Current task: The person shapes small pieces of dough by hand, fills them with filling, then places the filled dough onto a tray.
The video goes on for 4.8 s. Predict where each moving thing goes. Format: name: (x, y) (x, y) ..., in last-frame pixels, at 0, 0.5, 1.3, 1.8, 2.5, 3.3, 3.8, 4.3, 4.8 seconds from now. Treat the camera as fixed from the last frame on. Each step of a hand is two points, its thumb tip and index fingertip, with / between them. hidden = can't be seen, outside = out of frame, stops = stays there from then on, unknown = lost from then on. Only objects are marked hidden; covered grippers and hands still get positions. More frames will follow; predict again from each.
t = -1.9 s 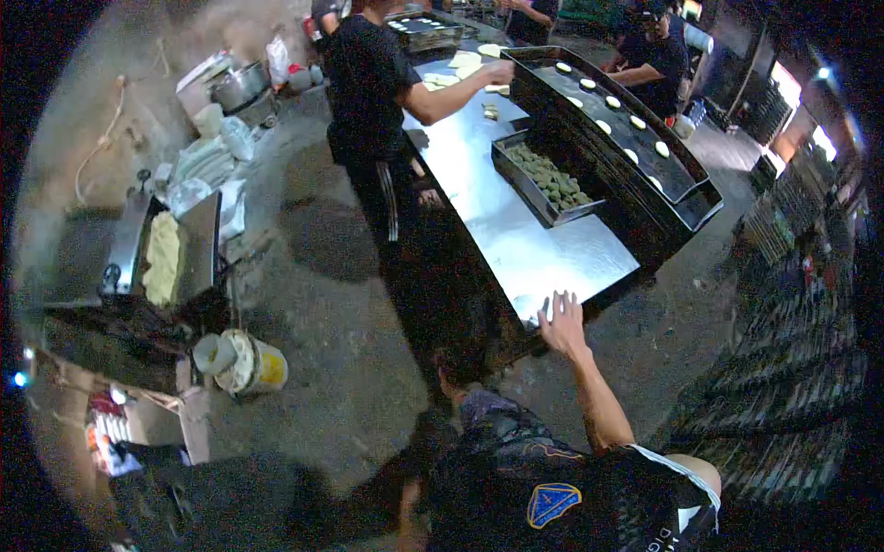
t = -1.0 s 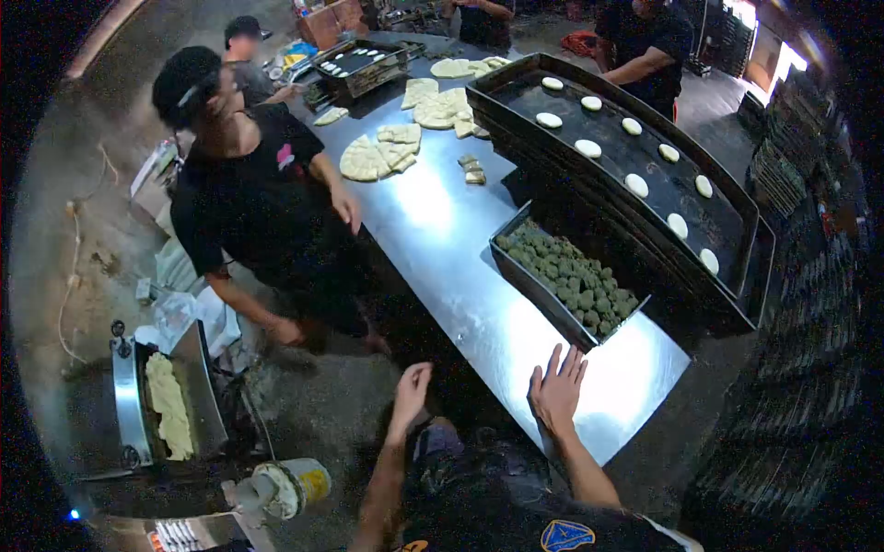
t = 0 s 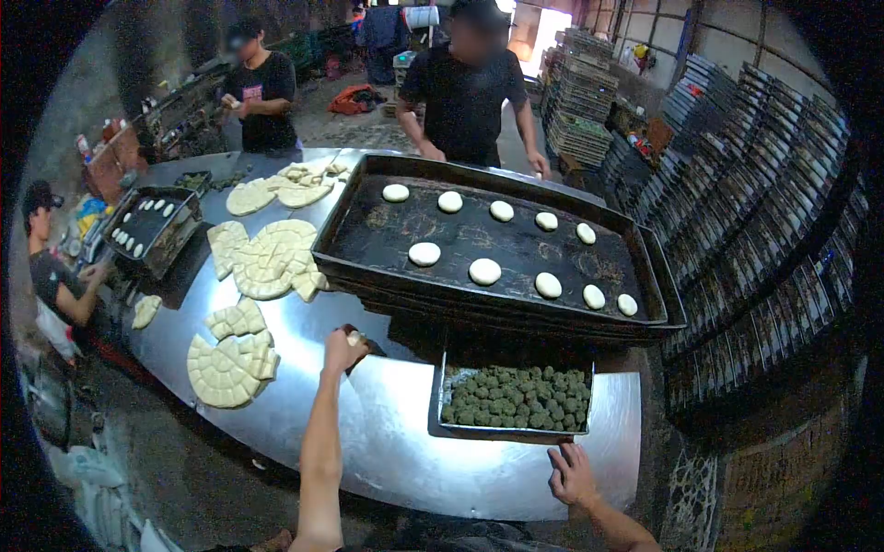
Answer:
small dough piece: (355, 338) (409, 453) (351, 523) (359, 469) (387, 490) (390, 535) (414, 551) (441, 479) (437, 438)
small dough piece: (391, 400) (426, 451) (438, 454) (413, 434) (403, 481) (438, 460) stops
left hand: (366, 345)/(354, 334) (418, 447)/(399, 437) (360, 514)/(351, 509) (370, 472)/(356, 457) (382, 497)/(377, 480) (386, 546)/(375, 533) outside/(390, 535) (431, 484)/(430, 475) (427, 438)/(435, 434)
right hand: (558, 472)/(555, 452) (561, 471)/(559, 454) (440, 463)/(441, 450) (401, 449)/(412, 442) (405, 495)/(401, 484) (460, 525)/(454, 519) (431, 545)/(414, 534) (456, 463)/(452, 451) (461, 420)/(461, 406)

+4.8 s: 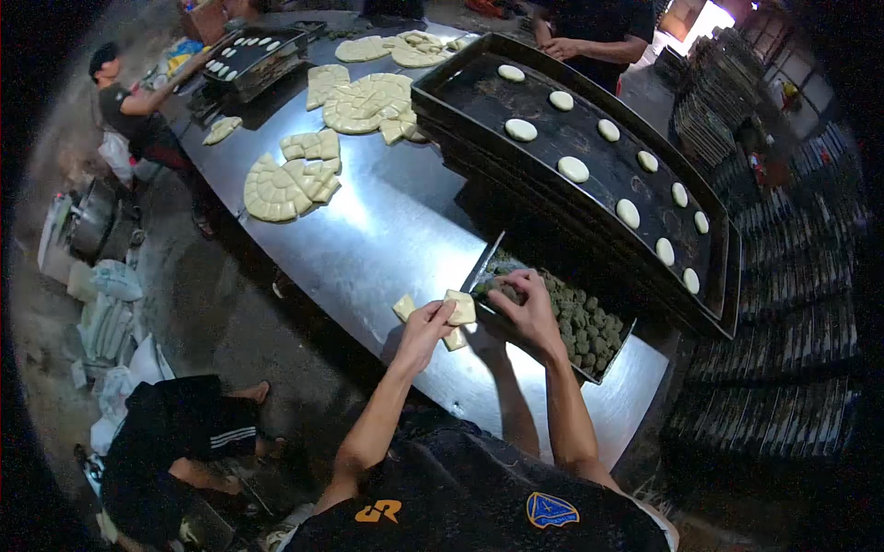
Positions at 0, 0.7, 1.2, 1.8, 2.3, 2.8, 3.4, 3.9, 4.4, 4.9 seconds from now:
small dough piece: (460, 306) (473, 344) (447, 378) (476, 358) (489, 388) (501, 304) (512, 162) (461, 104) stops
small dough piece: (453, 338) (453, 338) (453, 338) (453, 338) (453, 338) (453, 338) (434, 343) (392, 329) (474, 365) (423, 339)
green filling ball: (483, 290) (475, 340) (447, 378) hidden hidden hidden hidden hidden hidden hidden
left hand: (451, 302)/(460, 305) (465, 348)/(466, 334) (435, 376)/(451, 361) (470, 351)/(479, 346) (406, 366)/(404, 349) (440, 345)/(429, 335) (432, 344)/(425, 330) (387, 333)/(385, 321) (468, 366)/(469, 356) (416, 336)/(425, 328)
right hand: (491, 299)/(498, 285) (477, 355)/(476, 341) (458, 384)/(456, 368) (484, 364)/(485, 353) (500, 372)/(509, 361) (478, 361)/(489, 353) (519, 168)/(522, 153) (457, 211)/(455, 213) (500, 322)/(499, 338) (507, 282)/(513, 274)

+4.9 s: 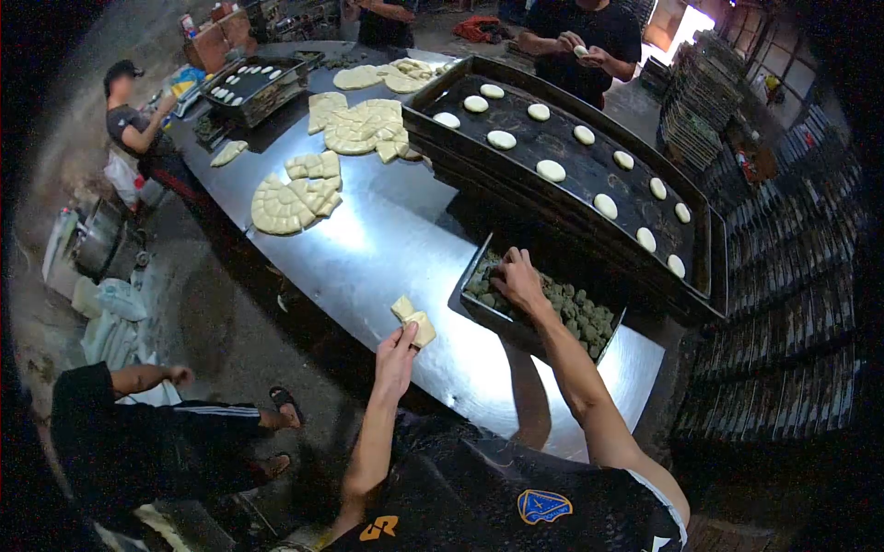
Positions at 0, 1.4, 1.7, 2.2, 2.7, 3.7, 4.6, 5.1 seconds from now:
small dough piece: (418, 328) (503, 294) (472, 306) (440, 327) (449, 351) (513, 351) (680, 235) (680, 235)
small dough piece: (402, 308) (402, 308) (402, 308) (402, 308) (402, 308) (415, 308) (500, 337) (466, 347)
green filling ball: (496, 272) (503, 293) hidden hidden hidden hidden hidden hidden
left hand: (412, 325)/(420, 320) (498, 294)/(506, 286) (462, 295)/(475, 296) (427, 318)/(437, 315) (434, 336)/(438, 328) (416, 313)/(405, 305) (495, 349)/(492, 333) (466, 344)/(471, 344)
right hand: (497, 280)/(502, 272) (509, 307)/(511, 283) (480, 308)/(480, 294) (443, 335)/(442, 320) (452, 354)/(453, 345) (528, 354)/(531, 339) (524, 317)/(508, 332) (586, 339)/(583, 323)

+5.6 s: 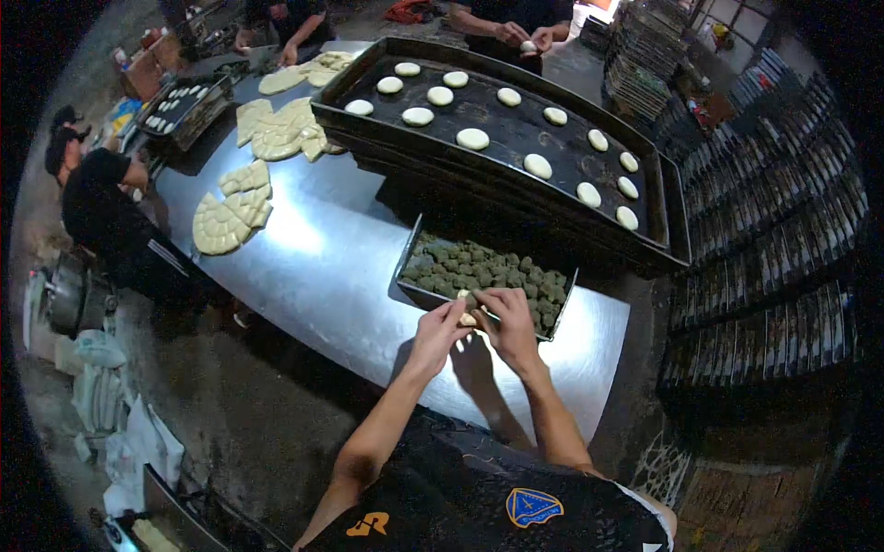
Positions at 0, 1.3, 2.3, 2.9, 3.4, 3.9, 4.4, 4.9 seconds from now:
small dough piece: (467, 309) (401, 329) (409, 359) (417, 361) (514, 255) (592, 161) stops
small dough piece: hidden hidden hidden hidden hidden hidden (241, 240) (366, 297)
left hand: (459, 303)/(469, 302) (387, 326)/(398, 315) (313, 355)/(315, 338) (311, 344)/(320, 334) (320, 362)/(329, 355) (261, 291)/(268, 290) (248, 226)/(246, 234) (359, 296)/(363, 279)
right hand: (481, 313)/(481, 292) (405, 332)/(406, 317) (408, 330)/(413, 323) (426, 367)/(422, 350) (604, 158)/(610, 151) (538, 241)/(536, 237) (434, 290)/(433, 288) (373, 303)/(377, 292)

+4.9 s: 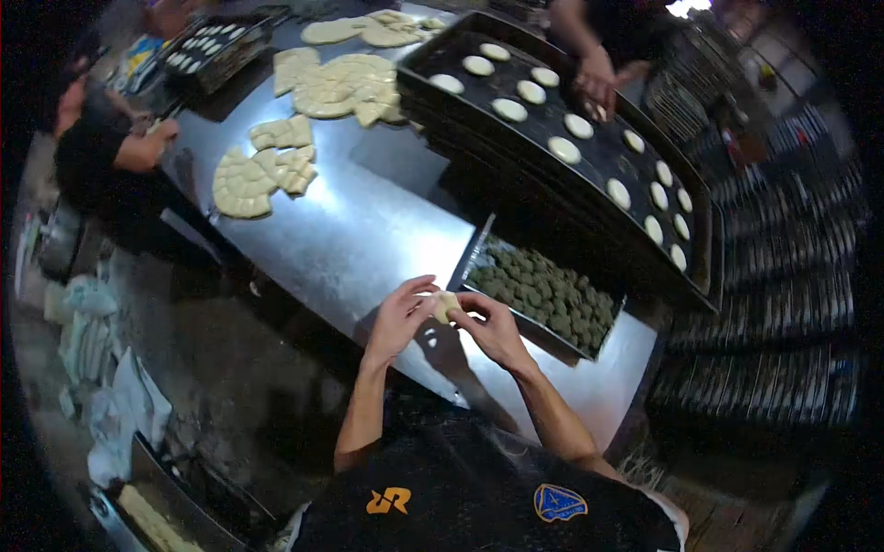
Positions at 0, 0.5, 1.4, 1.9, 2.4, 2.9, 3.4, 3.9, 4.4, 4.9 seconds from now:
small dough piece: (445, 306) (485, 366) (531, 337) (515, 357) (484, 347) (475, 350) (458, 375) (459, 356) (655, 175) (630, 162)
green filling ball: hidden hidden (529, 334) (515, 353) hidden hidden hidden hidden hidden hidden
left hand: (438, 304)/(439, 284) (477, 364)/(474, 357) (524, 331)/(527, 327) (506, 356)/(504, 331) (474, 348)/(474, 330) (462, 346)/(468, 333) (365, 379)/(359, 357) (364, 369)/(368, 352) (349, 379)/(354, 365) (311, 271)/(316, 268)
right hand: (453, 315)/(453, 299) (521, 357)/(518, 341) (540, 357)/(545, 321) (525, 359)/(523, 340) (497, 353)/(496, 338) (479, 358)/(479, 343) (463, 336)/(467, 321) (460, 349)/(458, 340) (659, 178)/(661, 169) (628, 212)/(625, 203)

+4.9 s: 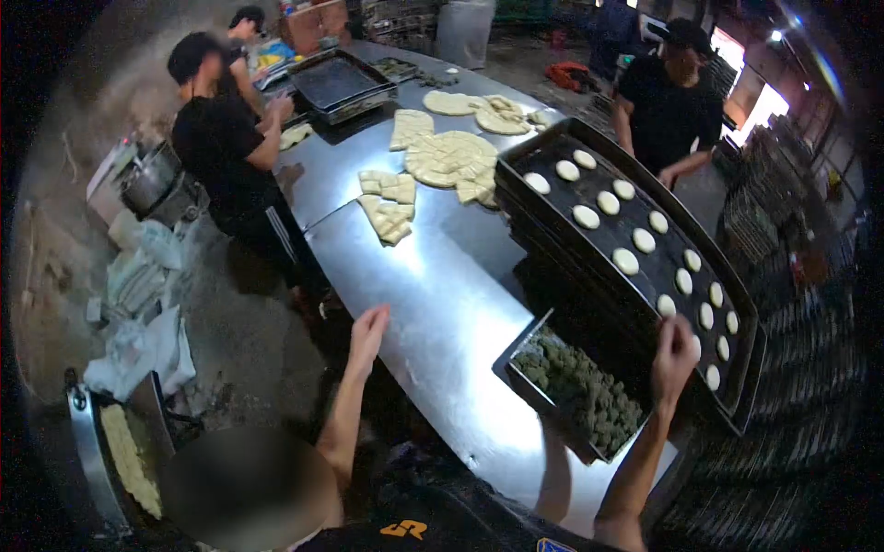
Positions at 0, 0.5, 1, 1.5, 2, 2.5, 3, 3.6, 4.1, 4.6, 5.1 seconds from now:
clump of cut dough pieces: (388, 219) (394, 224) (391, 225) (403, 256) (436, 322) (444, 345) (435, 357) (456, 374) (467, 348) stops
small dough piece: hidden hidden hidden hidden (419, 269) (416, 273) (416, 273) (416, 273) (416, 273) (436, 271) (504, 377)
left hand: (384, 310)/(388, 310) (381, 203)/(364, 213) (386, 203)/(379, 209) (412, 236)/(421, 236) (426, 274)/(430, 254) (441, 361)/(445, 345) (426, 354)/(425, 337) (436, 378)/(438, 363) (443, 401)/(442, 381) (438, 280)/(431, 268) (498, 386)/(504, 369)
right hand: (664, 324)/(664, 315) (580, 394)/(578, 390) (557, 364)/(559, 363) (518, 349)/(519, 345) (505, 389)/(505, 381) (466, 386)/(468, 375) (438, 365)/(452, 358) (462, 375)/(482, 364) (469, 356)/(483, 339) (460, 396)/(462, 384) (512, 385)/(511, 375)

